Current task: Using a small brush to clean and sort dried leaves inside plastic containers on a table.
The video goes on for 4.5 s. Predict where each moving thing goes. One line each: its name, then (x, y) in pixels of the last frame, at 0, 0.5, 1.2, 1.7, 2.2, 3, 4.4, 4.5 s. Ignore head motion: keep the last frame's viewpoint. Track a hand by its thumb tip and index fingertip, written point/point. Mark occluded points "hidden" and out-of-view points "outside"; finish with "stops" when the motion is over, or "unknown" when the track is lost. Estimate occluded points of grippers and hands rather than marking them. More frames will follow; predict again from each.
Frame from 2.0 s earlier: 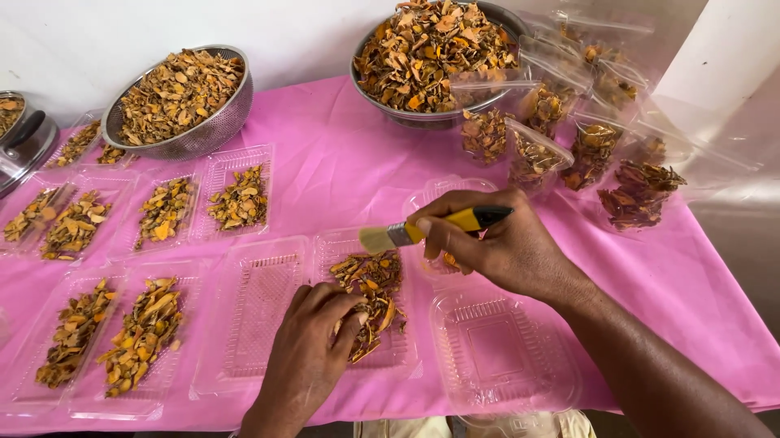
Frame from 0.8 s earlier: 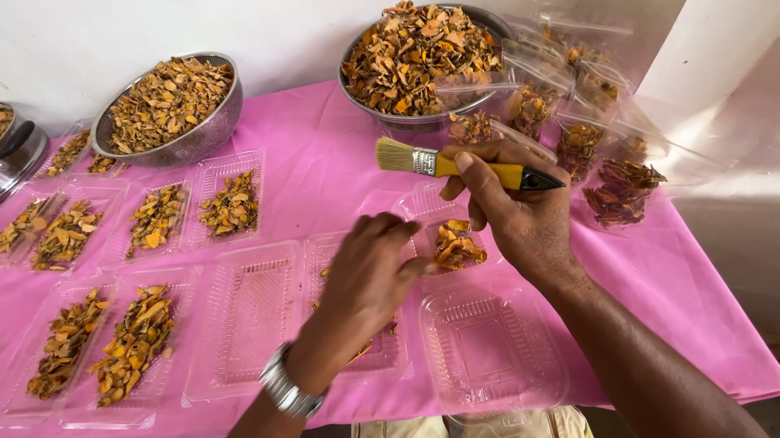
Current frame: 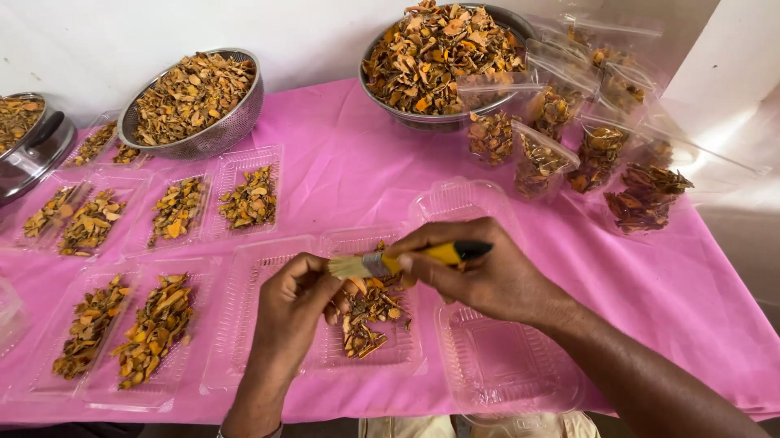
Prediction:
yellow-handled paintbrush: (412, 258) (432, 247) (487, 184) (432, 241) (412, 277) (488, 176) (432, 231) (482, 179)
left hand: (339, 280)/(343, 275) (350, 264)/(353, 263) (377, 323)/(390, 286) (351, 297)/(361, 287) (349, 290)/(356, 281) (398, 269)/(400, 273) (365, 281)/(375, 268) (390, 262)/(397, 247)
right hand: (405, 267)/(387, 257) (423, 250)/(415, 252) (476, 170)/(460, 176) (420, 243)/(412, 246) (404, 285)/(391, 279) (480, 162)/(464, 166) (425, 240)/(410, 240) (478, 178)/(466, 173)

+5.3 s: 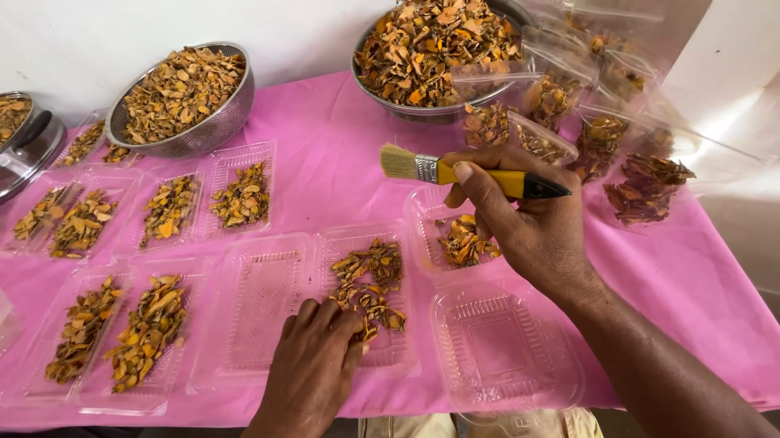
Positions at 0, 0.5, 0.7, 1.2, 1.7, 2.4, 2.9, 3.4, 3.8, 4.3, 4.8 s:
yellow-handled paintbrush: (473, 175) (415, 263) (415, 248) (410, 280) (493, 154) (453, 192) (417, 251) (468, 194) (494, 166) (467, 192) (445, 241)
left hand: (363, 348)/(363, 323) (340, 302)/(348, 297) (340, 298)/(348, 292) (340, 290)/(347, 291) (441, 225)/(448, 233) (341, 331)/(341, 334) (340, 300)/(347, 301) (378, 278)/(380, 269) (443, 253)/(439, 258) (351, 336)/(354, 302) (341, 302)/(340, 311)
right hand: (462, 167)/(448, 164) (410, 273)/(390, 265) (411, 256)/(394, 249) (391, 284)/(384, 287) (492, 143)/(472, 141) (443, 186)/(430, 182) (406, 255)/(388, 248) (460, 195)/(451, 196) (484, 151)/(466, 157) (453, 182)/(443, 186) (429, 236)/(415, 233)

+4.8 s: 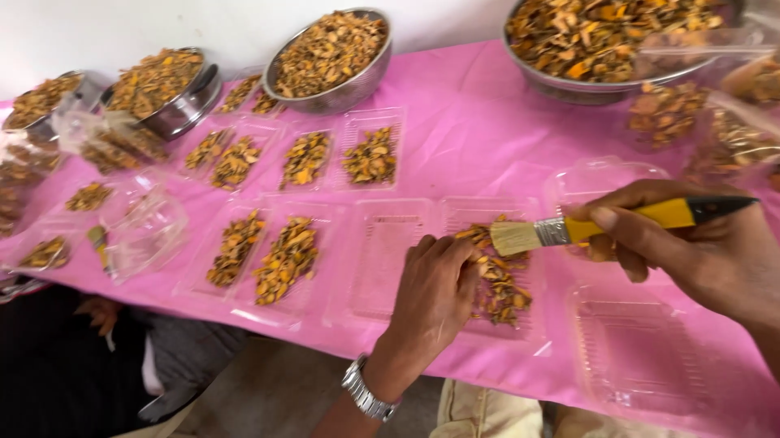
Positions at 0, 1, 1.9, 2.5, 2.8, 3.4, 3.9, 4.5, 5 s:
yellow-handled paintbrush: (615, 221) (700, 150) (715, 147) (650, 184) (612, 214) (604, 224) (710, 144) (691, 153) (585, 221)
dried orange leaf piece: (479, 258) (539, 228) hidden hidden hidden hidden hidden hidden hidden
left hand: (468, 267)/(468, 276) (541, 234)/(538, 238) (475, 274)/(483, 238) (480, 278)/(488, 263) (494, 252)/(486, 258) (489, 244)/(493, 239) (589, 241)/(574, 242) (475, 252)/(469, 231) (480, 238)/(482, 239)
right hand: (600, 214)/(576, 209) (715, 129)/(691, 136) (716, 127)/(672, 133) (633, 178)/(617, 172) (593, 211)/(574, 211) (594, 225)/(580, 226) (707, 122)/(670, 136) (682, 134)/(655, 160) (575, 219)/(563, 227)

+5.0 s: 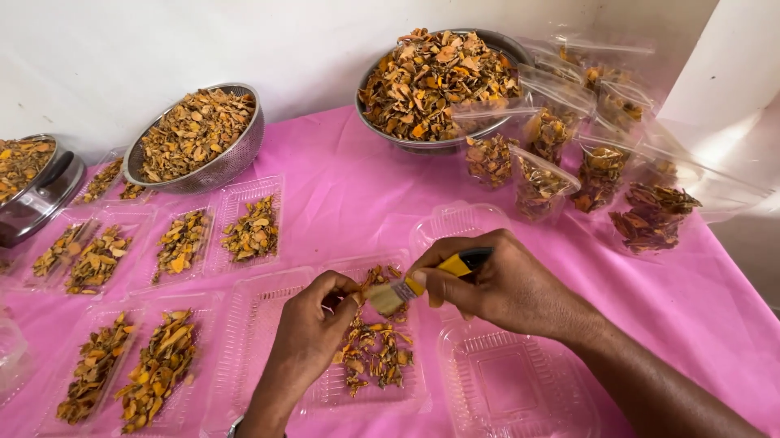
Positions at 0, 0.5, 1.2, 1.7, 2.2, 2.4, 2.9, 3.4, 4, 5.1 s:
yellow-handled paintbrush: (428, 277) (410, 285) (436, 262) (487, 209) (425, 281) (425, 273) (425, 269) (504, 193) (486, 211) (435, 253)
left hand: (361, 300)/(363, 300) (353, 294)/(355, 294) (368, 278)/(372, 267) (388, 294)/(388, 296) (370, 312)/(375, 298) (366, 316)/(375, 295) (369, 306)/(373, 288) (443, 267)/(443, 257) (357, 288)/(360, 280) (357, 293)/(368, 280)
right hand: (418, 278)/(412, 286) (402, 297)/(389, 288) (433, 262)/(425, 267) (475, 192)/(466, 207) (413, 288)/(401, 283) (412, 276)/(404, 272) (417, 273)/(406, 271) (498, 176)/(485, 190) (472, 195)/(463, 222) (425, 253)/(418, 257)

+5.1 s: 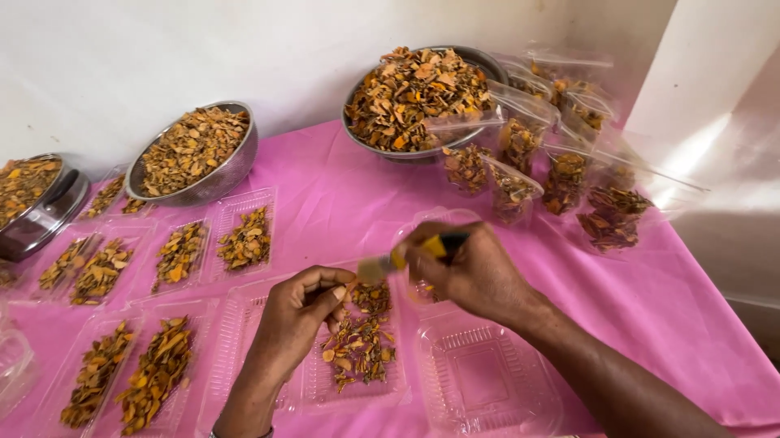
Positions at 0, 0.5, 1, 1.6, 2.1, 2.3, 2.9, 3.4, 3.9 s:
yellow-handled paintbrush: (414, 254) (460, 201) (440, 225) (406, 271) (461, 201) (457, 209) (436, 230) (393, 346) outside
left hand: (345, 295)/(356, 282) (373, 287)/(383, 278) (376, 314)/(376, 310) (334, 284)/(338, 286) (429, 271)/(427, 275) (374, 289)/(384, 299) (383, 360)/(386, 350) (347, 313)/(352, 322) (415, 251)/(406, 267)
right hand: (405, 255)/(399, 258) (447, 190)/(441, 194) (425, 212)/(422, 216) (394, 268)/(390, 278) (450, 187)/(443, 196) (443, 198)/(440, 217) (424, 226)/(419, 223) (389, 355)/(380, 332) (598, 436)/(567, 415)

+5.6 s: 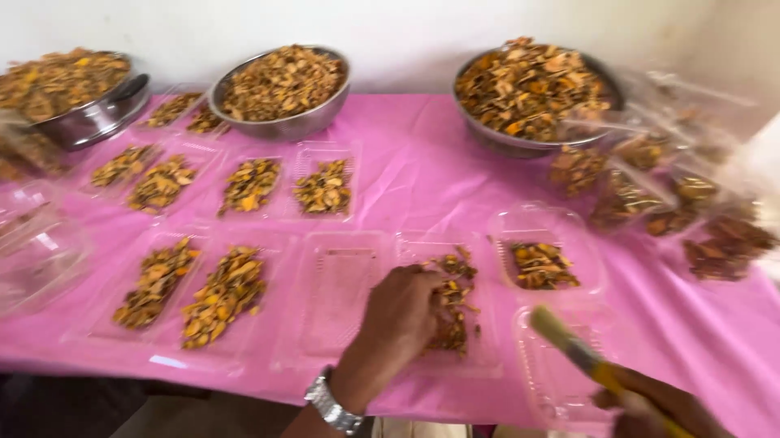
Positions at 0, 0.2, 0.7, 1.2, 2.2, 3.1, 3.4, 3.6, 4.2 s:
yellow-handled paintbrush: hidden (581, 368) (511, 342) (725, 338) (555, 336) (534, 381) (543, 376) (561, 387) outside
dried orange leaf piece: hidden hidden hidden hidden hidden (442, 288) (439, 282) (456, 281) (503, 243)
left hand: (429, 297)/(454, 291) (435, 294)/(445, 297) (435, 288)/(441, 298) (499, 264)/(510, 268) (427, 312)/(434, 311) (440, 294)/(441, 295) (441, 298)/(441, 290) (453, 292)/(455, 291) (497, 254)/(495, 265)

